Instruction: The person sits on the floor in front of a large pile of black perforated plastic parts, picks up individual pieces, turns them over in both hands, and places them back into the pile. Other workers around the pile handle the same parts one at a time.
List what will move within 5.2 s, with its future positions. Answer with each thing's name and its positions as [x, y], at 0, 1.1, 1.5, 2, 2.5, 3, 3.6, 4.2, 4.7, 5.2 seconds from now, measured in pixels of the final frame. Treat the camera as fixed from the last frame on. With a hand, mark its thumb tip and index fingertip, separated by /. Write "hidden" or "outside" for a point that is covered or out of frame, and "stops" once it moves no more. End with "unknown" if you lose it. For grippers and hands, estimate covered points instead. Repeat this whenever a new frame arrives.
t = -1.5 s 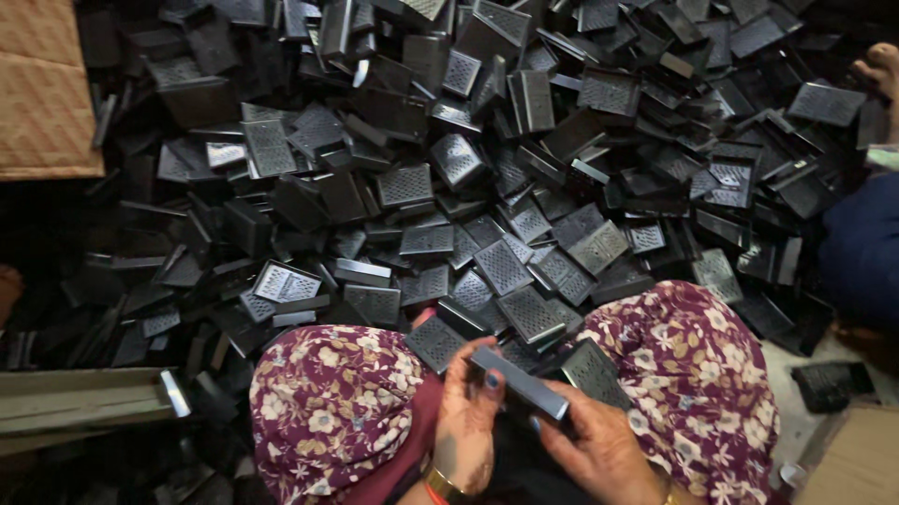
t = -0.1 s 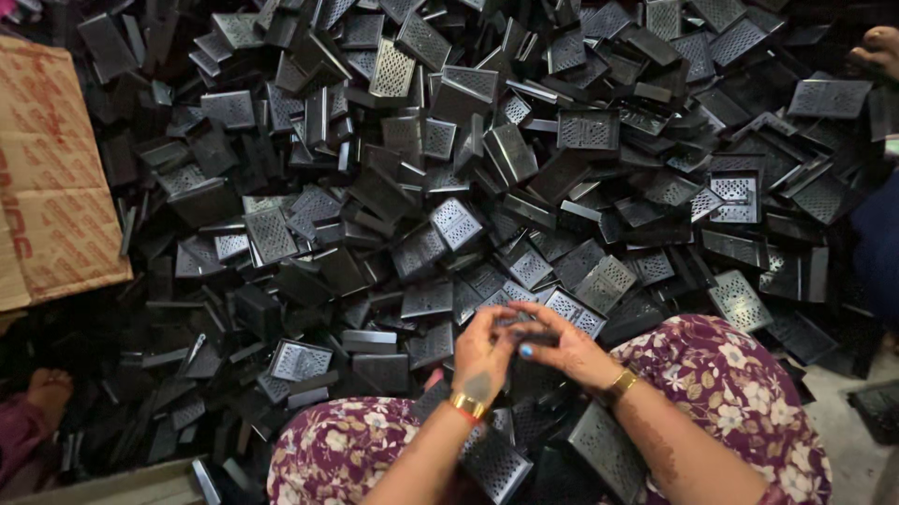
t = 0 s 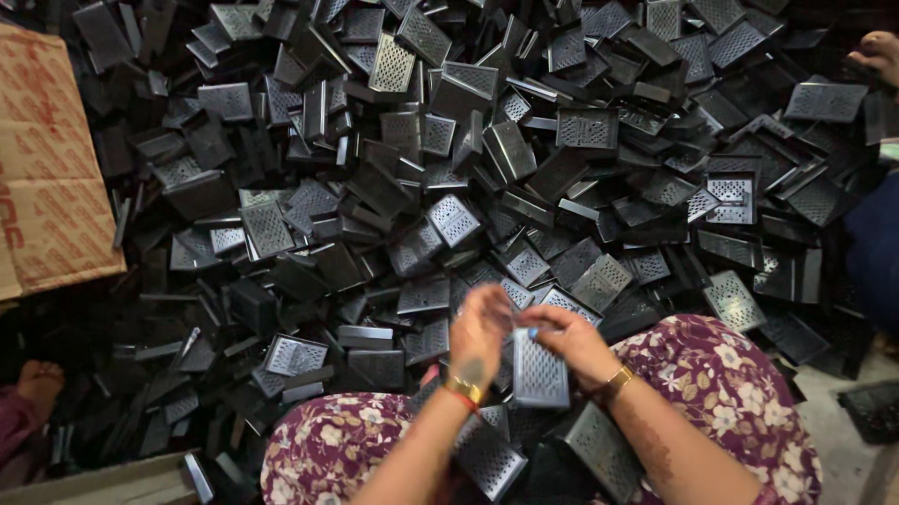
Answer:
left hand: [499, 304]/[497, 288] [522, 363]/[492, 294] [520, 366]/[497, 297] [519, 364]/[492, 296] [525, 361]/[495, 291] [530, 365]/[501, 299] [521, 359]/[487, 302] [538, 371]/[500, 309] [530, 368]/[507, 315] [521, 362]/[493, 307]
right hand: [531, 332]/[521, 307] [537, 348]/[524, 325] [556, 339]/[539, 312] [540, 361]/[526, 336] [558, 350]/[545, 326] [544, 366]/[529, 342] [569, 346]/[553, 334] [543, 364]/[528, 342] [539, 363]/[522, 343] [548, 364]/[529, 337]

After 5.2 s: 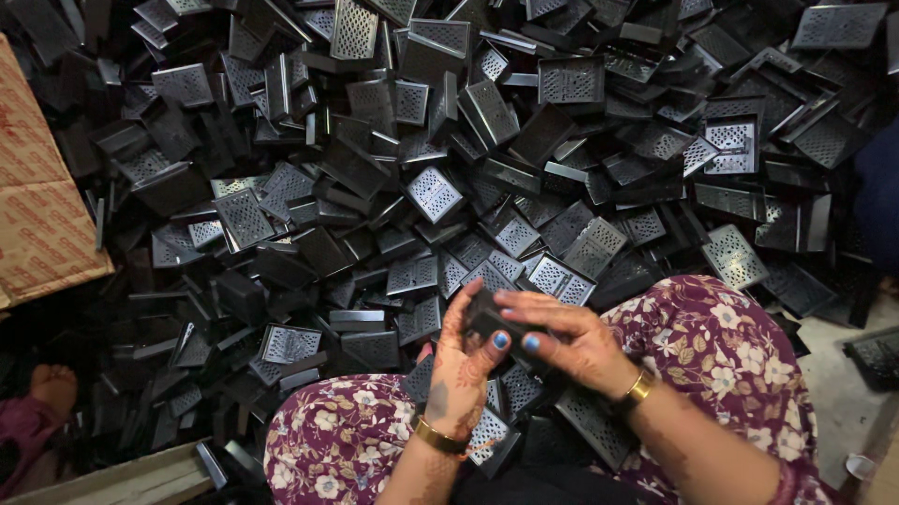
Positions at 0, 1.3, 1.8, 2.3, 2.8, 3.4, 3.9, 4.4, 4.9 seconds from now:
black perforated plastic case: [503, 323] [492, 302] [482, 306] [583, 354] [583, 354] [583, 354] [583, 354] hidden hidden
black perforated plastic part: hidden hidden hidden hidden hidden [429, 288] [449, 288] [445, 287] [454, 284]
black perforated plastic part: hidden hidden hidden hidden hidden [537, 135] [536, 137] [586, 88] [555, 194]
left hand: [503, 341]/[474, 283] [493, 335]/[480, 284] [469, 316]/[470, 296] [492, 409]/[515, 359] [483, 294]/[469, 266] [383, 278]/[409, 266] [406, 276]/[437, 269] [408, 273]/[436, 267] [414, 268]/[438, 263]
right hand: [532, 340]/[512, 313] [502, 335]/[485, 303] [519, 322]/[513, 294] [592, 264]/[590, 260] [643, 226]/[644, 225] [560, 227]/[571, 213] [547, 134]/[535, 104] [599, 110]/[590, 90] [545, 211]/[569, 165]

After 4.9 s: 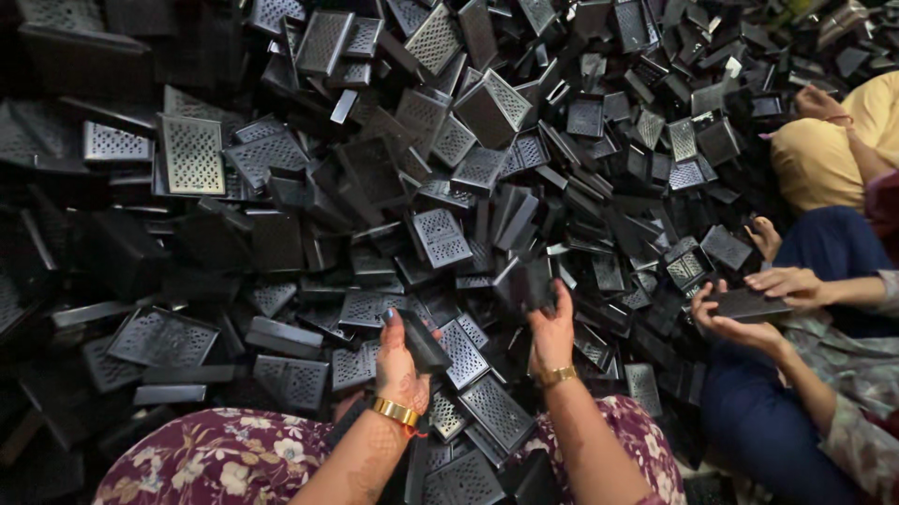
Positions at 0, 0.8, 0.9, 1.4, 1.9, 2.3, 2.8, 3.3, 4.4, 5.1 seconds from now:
black perforated plastic part: [421, 341] [437, 340] [433, 342] [426, 340] [434, 339] [468, 334] [475, 324] [476, 328] [460, 328] hidden
black perforated plastic part: hidden [547, 266] [550, 275] [460, 332] [456, 315] hidden hidden hidden hidden hidden
left hand: [388, 309]/[407, 311] [404, 302]/[422, 308] [401, 304]/[420, 309] [394, 307]/[416, 306] [407, 305]/[420, 295] [434, 311]/[447, 290] [451, 323]/[443, 283] [461, 339]/[455, 291] [449, 322]/[443, 300] [459, 336]/[473, 320]
right hand: [525, 301]/[556, 269] [544, 291]/[559, 274] [540, 296]/[548, 281] [481, 333]/[475, 309] [486, 325]/[499, 301] [497, 337]/[492, 304] [494, 340]/[486, 313] [495, 342]/[485, 318] [507, 323]/[507, 302] [481, 338]/[489, 325]

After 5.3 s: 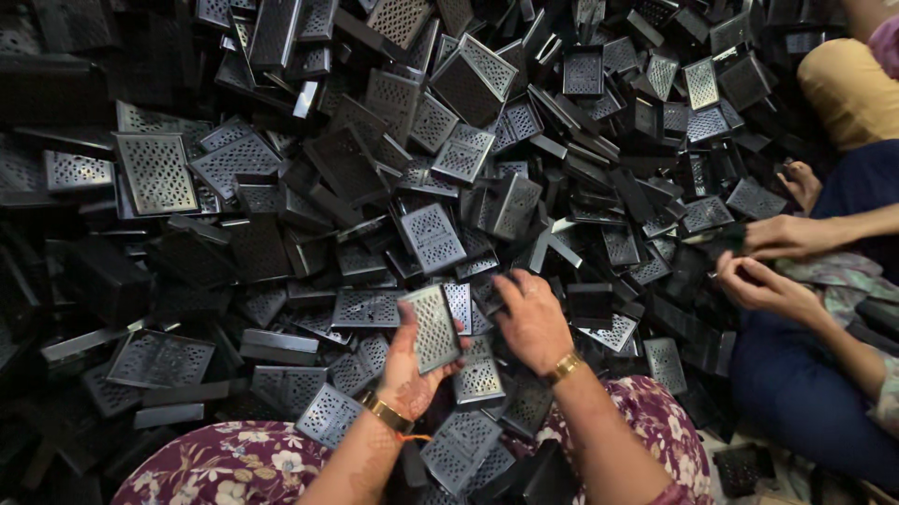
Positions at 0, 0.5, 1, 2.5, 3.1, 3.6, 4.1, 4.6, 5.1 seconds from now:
black perforated plastic part: [433, 327] [434, 331] [456, 311] [450, 322] hidden hidden hidden hidden hidden
black perforated plastic part: hidden [473, 312] [468, 311] [454, 324] hidden hidden hidden hidden hidden
black perforated plastic part: hidden hidden hidden hidden hidden [445, 341] [467, 339] stops
left hand: [408, 308]/[451, 311] [394, 300]/[422, 276] [448, 329]/[434, 283] [430, 313]/[430, 293] [477, 369]/[452, 290] [407, 316]/[452, 286] [447, 334]/[450, 297] [460, 340]/[456, 297] [450, 332]/[444, 293]
right hand: [500, 317]/[495, 286] [502, 324]/[508, 282] [478, 328]/[478, 288] [462, 359]/[465, 320] [554, 301]/[543, 285] [589, 217]/[592, 208] [479, 345]/[489, 306] [481, 366]/[485, 312] [482, 366]/[478, 312]

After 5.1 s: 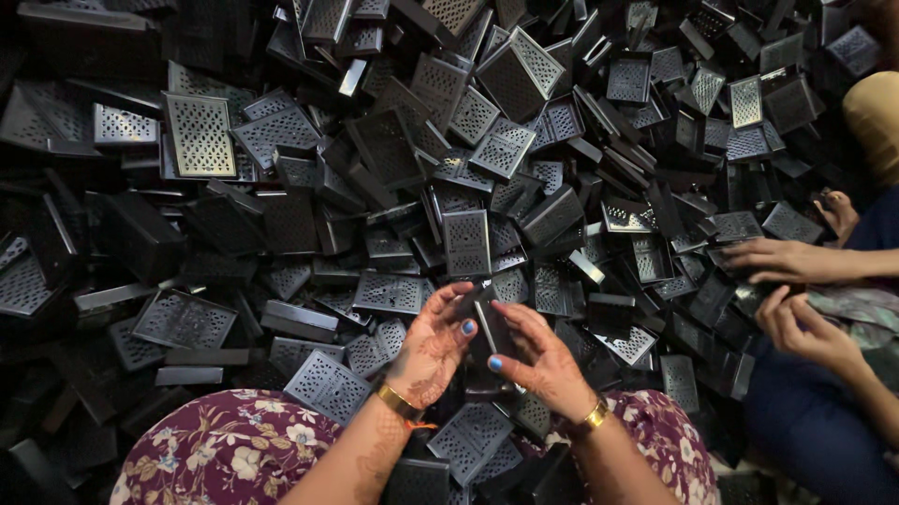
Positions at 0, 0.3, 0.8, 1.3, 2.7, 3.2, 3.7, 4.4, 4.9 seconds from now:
black perforated plastic part: [486, 331] [490, 327] [493, 335] [482, 423] hidden hidden hidden hidden hidden
black perforated plastic part: hidden hidden hidden hidden [424, 307] [453, 316] [455, 313] [523, 289] [285, 476]
black perforated plastic part: hidden hidden hidden hidden hidden [483, 294] [463, 315] [535, 278] [300, 471]
left hand: [470, 327]/[467, 287] [468, 326]/[465, 284] [466, 328]/[463, 292] [490, 370]/[498, 367] [383, 270]/[424, 261] [444, 291]/[442, 260] [454, 303]/[441, 258] [495, 331]/[504, 290] outside/[258, 474]
right hand: [498, 365]/[498, 310] [517, 360]/[508, 320] [505, 366]/[503, 314] [569, 290]/[553, 286] [481, 272]/[523, 227] [493, 319]/[497, 279] [473, 340]/[471, 307] [568, 297]/[555, 287] [580, 340]/[558, 340]

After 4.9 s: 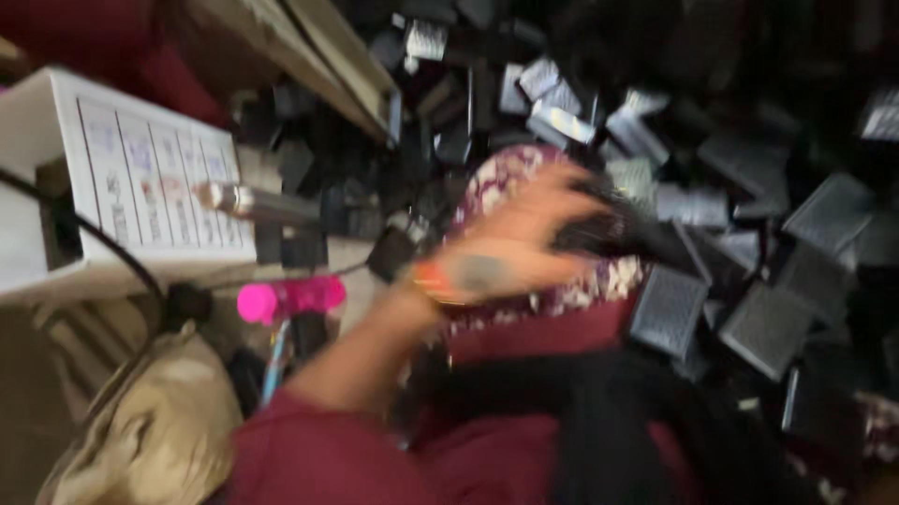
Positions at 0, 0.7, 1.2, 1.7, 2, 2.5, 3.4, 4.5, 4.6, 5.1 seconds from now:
black perforated plastic part: [618, 224] [390, 295] hidden hidden hidden hidden hidden hidden hidden hidden
black perforated plastic part: [632, 229] [392, 298] hidden hidden hidden hidden hidden hidden hidden hidden
black perforated plastic part: hidden hidden [864, 250] outside [855, 280] [826, 268] hidden hidden hidden hidden
black perforated plastic part: hidden hidden hidden hidden hidden hidden hidden [852, 295] [866, 297] outside
left hand: [577, 278]/[596, 211] [419, 292]/[407, 265] [858, 238]/[871, 213] [840, 70]/outside [803, 259]/[846, 184] [810, 276]/[840, 224] [745, 135]/[760, 81] [726, 250]/[759, 225] [726, 246]/[756, 226] [782, 190]/[784, 169]
right hand: outside outside [817, 300]/outside [895, 299]/outside [850, 306]/[862, 266] [817, 307]/[856, 256] [790, 274]/[788, 261] [888, 304]/outside outside outside

